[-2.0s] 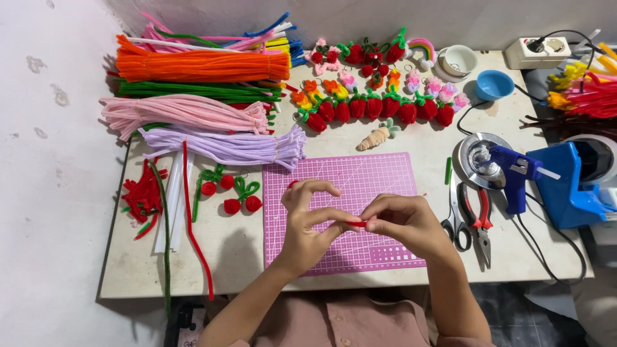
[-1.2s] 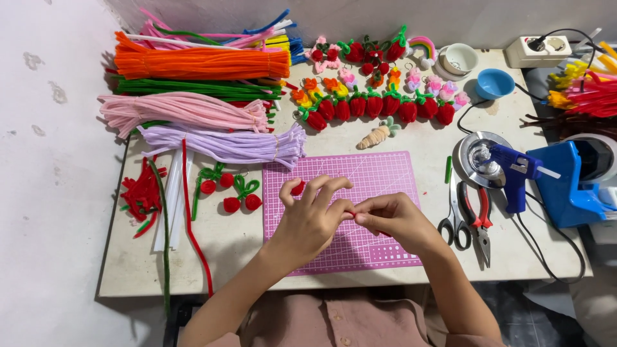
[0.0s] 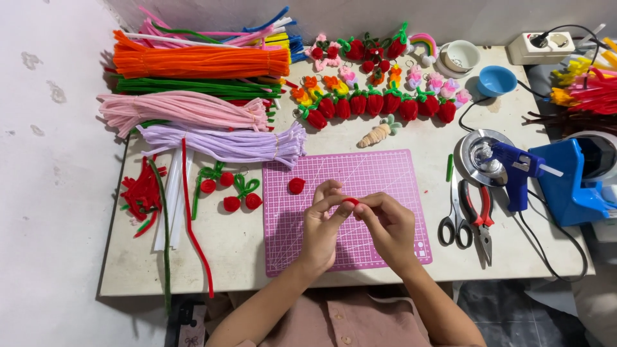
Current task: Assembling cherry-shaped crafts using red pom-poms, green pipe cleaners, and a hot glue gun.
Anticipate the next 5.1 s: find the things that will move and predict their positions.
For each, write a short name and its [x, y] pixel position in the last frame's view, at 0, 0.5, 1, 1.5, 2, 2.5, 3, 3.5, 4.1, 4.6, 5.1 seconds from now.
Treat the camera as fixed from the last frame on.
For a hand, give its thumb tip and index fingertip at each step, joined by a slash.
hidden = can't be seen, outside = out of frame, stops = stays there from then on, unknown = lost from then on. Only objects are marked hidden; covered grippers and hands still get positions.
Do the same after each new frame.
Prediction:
red pipe cleaner coil: [352, 201] [359, 209] [360, 201] [364, 201] [357, 200] [356, 203] [355, 210] [367, 202] [352, 214] [363, 206] [354, 189]
left hand: [354, 204]/[356, 201] [356, 207]/[352, 205] [353, 200]/[356, 205] [361, 204]/[355, 201] [354, 201]/[352, 200] [354, 209]/[353, 199] [352, 214]/[348, 216] [279, 295]/[265, 311] [349, 218]/[349, 209] [364, 210]/[362, 202] [352, 190]/[351, 185]
right hand: [357, 206]/[354, 206] [360, 207]/[358, 209] [364, 200]/[364, 192] [368, 201]/[390, 186] [363, 204]/[384, 194] [363, 206]/[394, 195] [361, 210]/[379, 204] [376, 201]/[396, 192] [360, 212]/[382, 194] [369, 210]/[395, 196] [497, 182]/[540, 187]

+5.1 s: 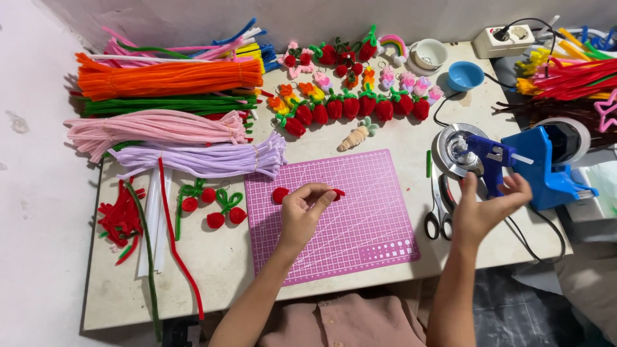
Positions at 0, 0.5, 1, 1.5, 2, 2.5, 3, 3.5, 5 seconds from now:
red pipe cleaner coil: [336, 194] [324, 190] [332, 198] [337, 240] [336, 244] [335, 245] [334, 243] [334, 241] [295, 210]
blue hot glue gun: [493, 157] [493, 157] [494, 177] [407, 260] [402, 264] [400, 263] [398, 260] [400, 259] [517, 153]
left hand: [334, 195]/[334, 190] [321, 192]/[319, 186] [326, 201]/[325, 194] [335, 234]/[333, 233] [335, 237]/[333, 237] [333, 237]/[332, 237] [333, 236]/[331, 235] [332, 235]/[330, 234] [293, 214]/[292, 205]
right hand: [473, 173]/[513, 176] [478, 172]/[492, 173] [464, 191]/[467, 162] [418, 283]/[383, 269] [413, 286]/[375, 253] [410, 284]/[375, 253] [409, 283]/[383, 280] [412, 283]/[381, 271] [499, 151]/[503, 180]

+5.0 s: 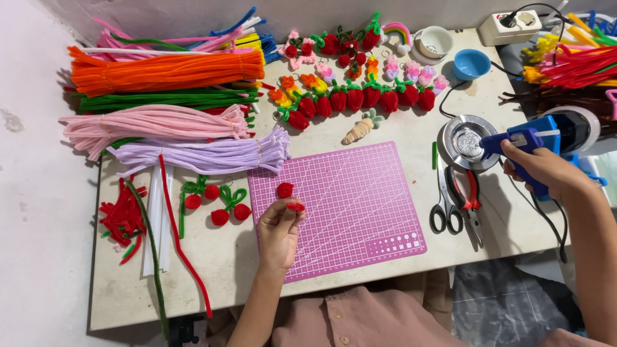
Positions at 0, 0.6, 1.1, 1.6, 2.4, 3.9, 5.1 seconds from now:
blue hot glue gun: [521, 145] [513, 142] [510, 139] [501, 135] [514, 118] [510, 131] [509, 134]
right hand: [502, 142]/[505, 171] [494, 140]/[504, 169] [490, 139]/[505, 169] [483, 138]/[506, 163] [496, 117]/[505, 143] [494, 124]/[497, 159] [492, 131]/[504, 167]

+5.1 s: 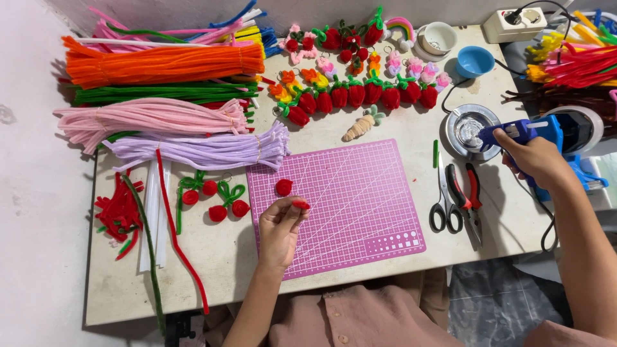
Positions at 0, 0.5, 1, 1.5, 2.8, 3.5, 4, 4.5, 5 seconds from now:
red pipe cleaner coil: [301, 204] [300, 204] [300, 204] [327, 213] [324, 209] [352, 256] stops
blue hot glue gun: [513, 134] [537, 126] [573, 107] [521, 111] [541, 154] [429, 272] stops
left hand: [297, 209]/[297, 200] [298, 209]/[297, 200] [297, 208]/[296, 200] [324, 217]/[326, 208] [319, 214]/[320, 203] [348, 254]/[356, 252] stops
right hand: [495, 131]/[507, 168] [520, 121]/[519, 156] [548, 102]/[546, 131] [501, 116]/[515, 137] [520, 162]/[502, 142] [437, 300]/[415, 290] [430, 297]/[416, 292] [429, 296]/[419, 290] [430, 301]/[424, 291]

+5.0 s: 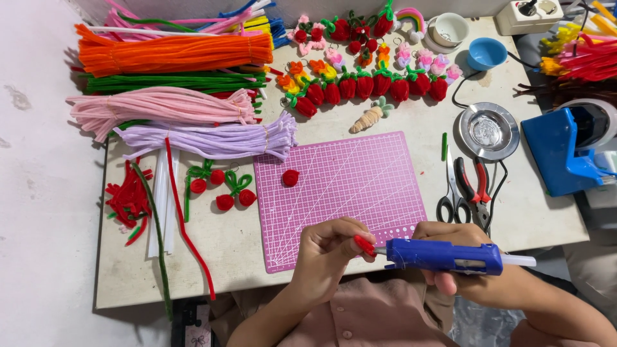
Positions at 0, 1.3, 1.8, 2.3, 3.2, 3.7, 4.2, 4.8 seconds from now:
red pipe cleaner coil: [364, 245] [313, 202] [346, 214] [356, 222] [368, 233] [368, 241] [359, 233] [350, 216]
blue hot glue gun: [444, 256] [522, 133] stops
left hand: [361, 241]/[369, 240] [309, 207]/[310, 197] [340, 221]/[341, 209] [352, 229]/[351, 216] [359, 247]/[362, 235] [361, 260]/[361, 241] [349, 239]/[349, 232] [343, 222]/[342, 214]
right hand: [443, 286]/[435, 279] [507, 141]/[523, 132] [468, 190]/[479, 184] [365, 226]/[366, 223] [381, 226]/[379, 233] [387, 234]/[381, 242] [387, 227]/[391, 227] [358, 215]/[347, 217]

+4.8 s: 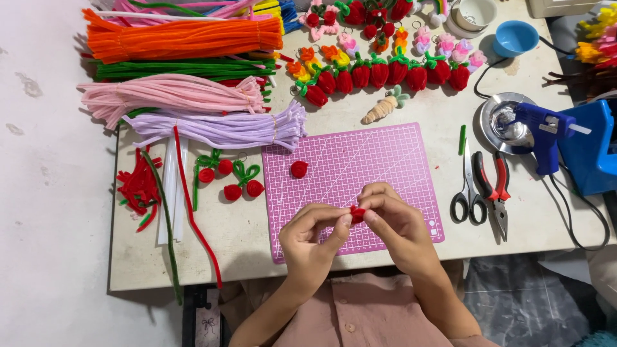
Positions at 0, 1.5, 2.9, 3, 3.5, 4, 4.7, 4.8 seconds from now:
red pipe cleaner coil: [357, 214] [362, 226] [403, 326] [401, 322] [381, 288] [373, 274] [359, 240] [357, 237]
left hand: [349, 220]/[348, 212] [350, 234]/[347, 226] [388, 299]/[386, 330] [384, 302]/[384, 326] [381, 307]/[377, 302] [369, 298]/[368, 289] [362, 247]/[353, 240] [353, 242]/[348, 235]
right hand: [365, 213]/[354, 214] [371, 231]/[375, 226] [432, 345]/[423, 334] [427, 343]/[418, 330] [376, 321]/[385, 286] [375, 316]/[385, 272] [366, 301]/[367, 241] [364, 308]/[360, 243]

